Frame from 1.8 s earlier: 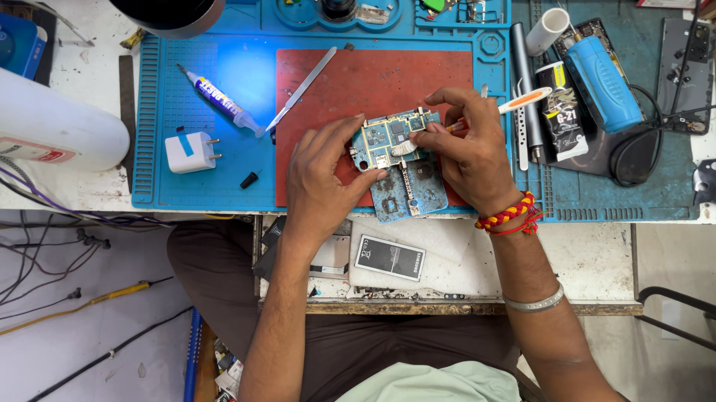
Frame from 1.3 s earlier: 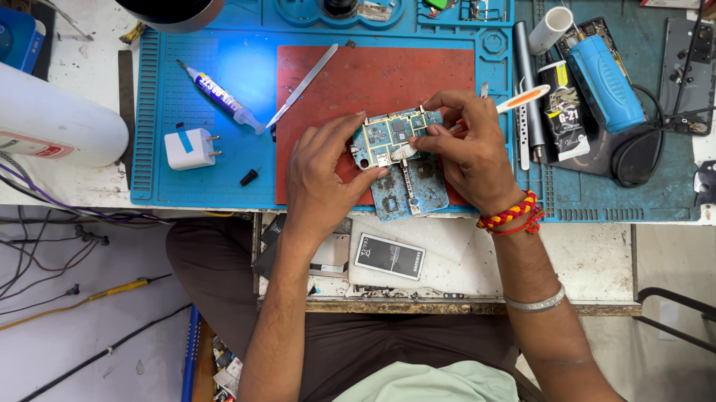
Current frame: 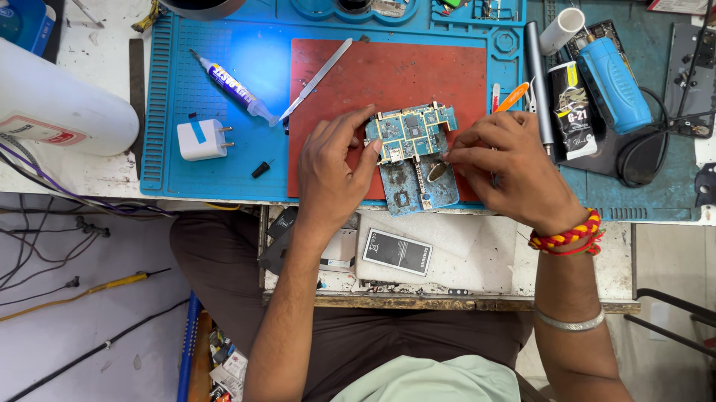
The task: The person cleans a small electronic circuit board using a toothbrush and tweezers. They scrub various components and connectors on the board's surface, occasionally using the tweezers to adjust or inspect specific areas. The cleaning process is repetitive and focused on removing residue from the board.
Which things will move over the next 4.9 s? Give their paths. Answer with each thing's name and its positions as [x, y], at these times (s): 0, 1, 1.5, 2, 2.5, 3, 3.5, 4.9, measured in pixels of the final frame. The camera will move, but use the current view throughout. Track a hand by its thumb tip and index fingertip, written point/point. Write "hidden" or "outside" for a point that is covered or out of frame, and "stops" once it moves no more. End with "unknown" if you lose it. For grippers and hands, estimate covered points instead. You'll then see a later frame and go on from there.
white and orange toothbrush: [481, 130] [489, 126] [491, 154] [485, 150] [480, 159] [478, 152] [482, 154] [478, 104]
left hand: [379, 144]/[372, 109] [392, 171]/[374, 104] stops
right hand: [470, 170]/[452, 162] [478, 139]/[470, 137] [460, 156]/[432, 143] [456, 163]/[424, 148] [450, 166]/[415, 149] [451, 162]/[420, 148] [450, 161]/[421, 149] [441, 123]/[417, 121]

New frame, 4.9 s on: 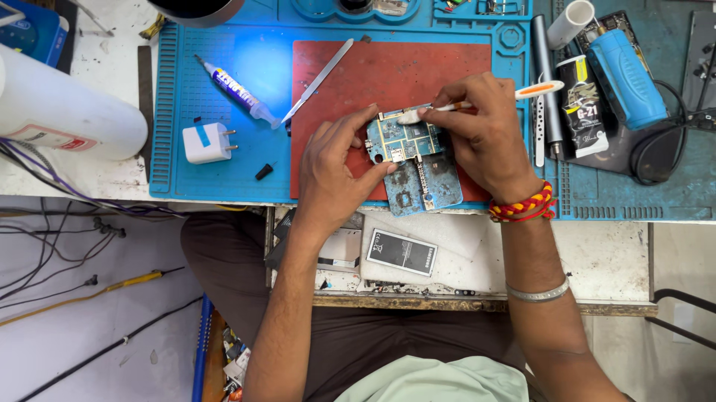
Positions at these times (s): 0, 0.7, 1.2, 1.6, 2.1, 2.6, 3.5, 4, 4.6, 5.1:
white and orange toothbrush: [481, 102] [475, 109] [551, 82] [557, 84] [550, 81] [491, 130] stops
left hand: [395, 170]/[377, 107] [396, 171]/[377, 107] [395, 171]/[376, 108] [396, 169]/[378, 108] [397, 171]/[381, 113] [400, 175]/[382, 111] [405, 172]/[390, 97] [406, 171]/[391, 98] [404, 173]/[389, 92] [405, 173]/[390, 90]
right hand: [444, 122]/[420, 119] [439, 128]/[415, 125] [532, 74]/[541, 51] [543, 70]/[565, 48] [535, 69]/[550, 54] [471, 142]/[450, 126] [480, 139]/[454, 120] [465, 145]/[449, 132] stops

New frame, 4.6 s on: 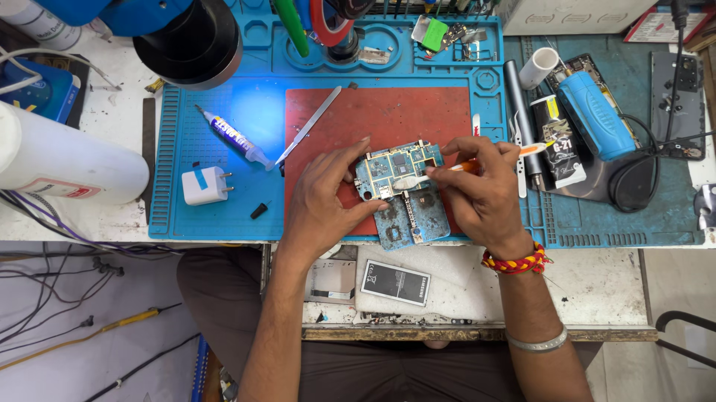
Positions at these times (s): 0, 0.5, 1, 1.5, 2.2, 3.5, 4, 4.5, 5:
left hand: [387, 211]/[368, 139] [387, 211]/[368, 138] [389, 210]/[369, 139] [391, 211]/[371, 140] [352, 163]/[359, 142] [355, 171]/[348, 136] [354, 170]/[350, 138] stops

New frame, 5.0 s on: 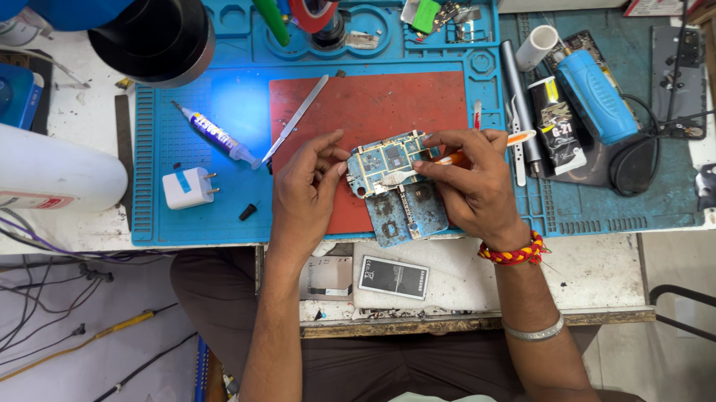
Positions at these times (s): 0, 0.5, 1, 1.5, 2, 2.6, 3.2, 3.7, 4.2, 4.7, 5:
left hand: [344, 166]/[340, 132] [344, 164]/[343, 132] [344, 165]/[343, 132] [351, 169]/[341, 134] [342, 164]/[342, 134] [351, 170]/[341, 135] [368, 186]/[349, 135] [377, 209]/[358, 138] stops
right hand: [434, 174]/[419, 170] [440, 170]/[425, 166] [443, 171]/[425, 166] [438, 174]/[421, 169] [438, 172]/[422, 169] [440, 174]/[422, 170] [444, 173]/[425, 169] [445, 175]/[427, 170] [446, 174]/[427, 167] [450, 169]/[427, 164] [449, 168]/[429, 164]

